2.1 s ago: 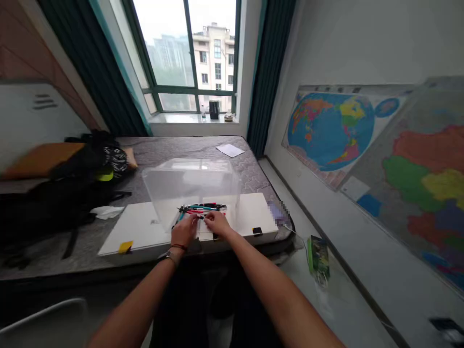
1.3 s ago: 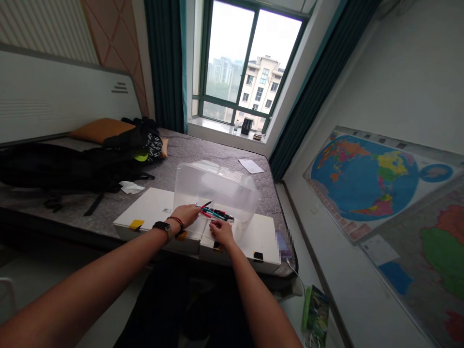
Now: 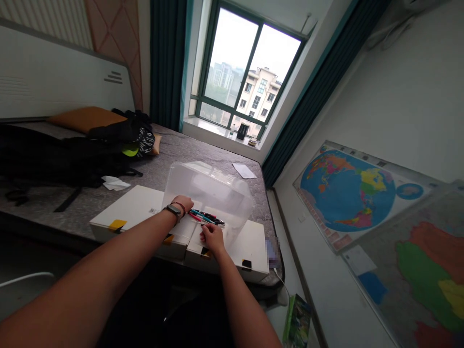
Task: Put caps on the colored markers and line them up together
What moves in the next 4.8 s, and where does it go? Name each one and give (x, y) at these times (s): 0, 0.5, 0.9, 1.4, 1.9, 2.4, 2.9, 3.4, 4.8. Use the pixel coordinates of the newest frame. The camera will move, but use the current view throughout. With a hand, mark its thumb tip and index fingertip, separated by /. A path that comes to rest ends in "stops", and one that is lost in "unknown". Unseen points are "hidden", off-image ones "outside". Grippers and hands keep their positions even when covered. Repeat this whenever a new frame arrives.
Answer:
red marker: hidden hidden hidden hidden hidden (206, 211) (190, 215) stops
left hand: (189, 208)/(189, 210) (188, 208)/(188, 210) (191, 207)/(192, 210) (195, 213)/(194, 216) (194, 212)/(194, 216) (204, 216)/(203, 214) (194, 219)/(196, 218) stops
right hand: (203, 226)/(202, 229) (203, 226)/(202, 229) (208, 223)/(207, 226) (208, 224)/(207, 226) (209, 223)/(208, 226) (210, 223)/(209, 225) (208, 224)/(207, 227) (207, 223)/(206, 222) (206, 213)/(203, 210)

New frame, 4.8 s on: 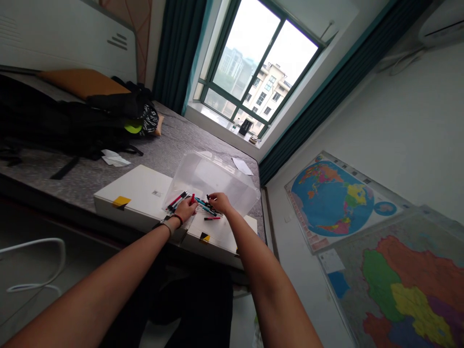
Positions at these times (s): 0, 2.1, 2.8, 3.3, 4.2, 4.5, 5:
black marker cap: (208, 197) (201, 191) (198, 194) stops
right hand: (209, 202)/(206, 199) (202, 190)/(200, 189) (200, 192)/(198, 190) (207, 211)/(203, 210) (209, 212)/(207, 211) stops

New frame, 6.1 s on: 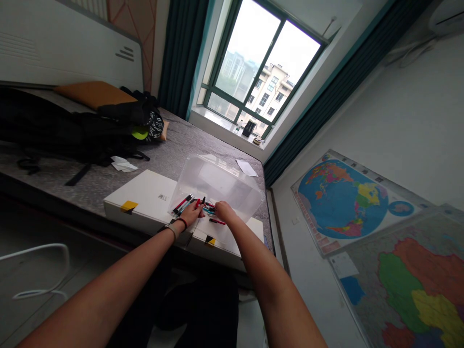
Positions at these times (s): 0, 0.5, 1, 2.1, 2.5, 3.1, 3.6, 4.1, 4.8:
red marker: (197, 204) (198, 205) (199, 204) (200, 205) (196, 202) (199, 204) (199, 206) (204, 212) (194, 203)
thin pen refill: hidden (212, 187) (204, 196) hidden hidden hidden hidden hidden hidden
left hand: (206, 205)/(205, 206) (205, 206)/(205, 206) (206, 207)/(205, 208) (207, 208)/(207, 207) (204, 201)/(206, 205) (208, 203)/(208, 207) (209, 207)/(209, 208) (214, 215)/(211, 216) (205, 204)/(203, 205)
right hand: (217, 211)/(215, 210) (208, 195)/(208, 196) (201, 199)/(201, 198) (207, 204)/(208, 202) (217, 211)/(220, 208) (220, 216)/(223, 212) (224, 213)/(219, 214) (217, 215)/(215, 213) (216, 216)/(215, 212)

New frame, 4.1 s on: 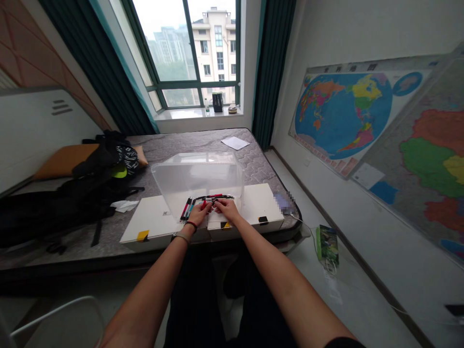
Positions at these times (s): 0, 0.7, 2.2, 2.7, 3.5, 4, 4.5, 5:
red marker: (204, 206) (192, 204) (194, 204) stops
black marker cap: hidden (203, 196) (206, 196) (206, 197) hidden hidden (208, 196) (206, 185)
left hand: (212, 204)/(213, 206) (201, 199)/(203, 200) (204, 200)/(206, 202) stops
right hand: (215, 202)/(214, 202) (218, 203)/(215, 201) (206, 182)/(203, 182) (200, 183)/(197, 185) (195, 193)/(196, 193) (197, 191)/(199, 190) (207, 197)/(207, 197) (208, 183)/(206, 179)

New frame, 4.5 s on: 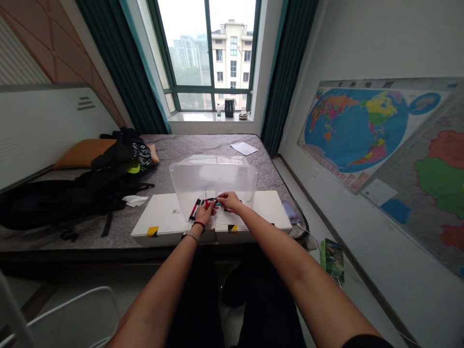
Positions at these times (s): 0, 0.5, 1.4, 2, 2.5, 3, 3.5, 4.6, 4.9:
red marker: (207, 205) (207, 205) (209, 205) (210, 205) (211, 205) (215, 205) (219, 207) stops
black marker cap: (218, 198) (218, 187) (208, 192) (208, 198) hidden hidden hidden hidden hidden
left hand: (216, 202)/(217, 204) (215, 202)/(218, 204) (216, 202)/(219, 205) (215, 202)/(217, 211) (216, 203)/(215, 214) (218, 205)/(219, 211) (222, 209)/(223, 208) stops
right hand: (217, 199)/(217, 199) (221, 185)/(219, 182) (208, 189)/(204, 186) (208, 195)/(207, 193) (207, 196)/(211, 194) (217, 196)/(221, 198) (225, 201)/(227, 203) stops

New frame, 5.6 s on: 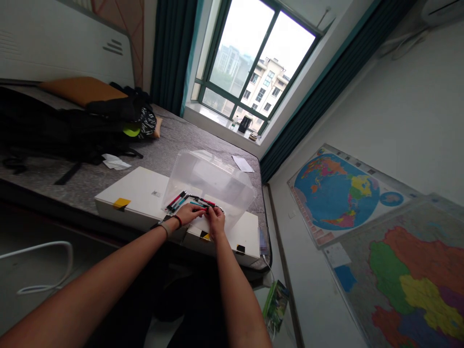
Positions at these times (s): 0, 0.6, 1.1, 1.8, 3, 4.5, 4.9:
red marker: (202, 210) (194, 200) (191, 199) (193, 200) (196, 202) (202, 211) (202, 210)
black marker cap: hidden (196, 191) (193, 190) (196, 192) (202, 196) (209, 211) (210, 211)
left hand: (205, 212)/(205, 214) (196, 197)/(197, 204) (194, 196)/(196, 202) (196, 197)/(196, 204) (200, 203)/(198, 208) (207, 213)/(205, 213) (207, 213)/(205, 213)

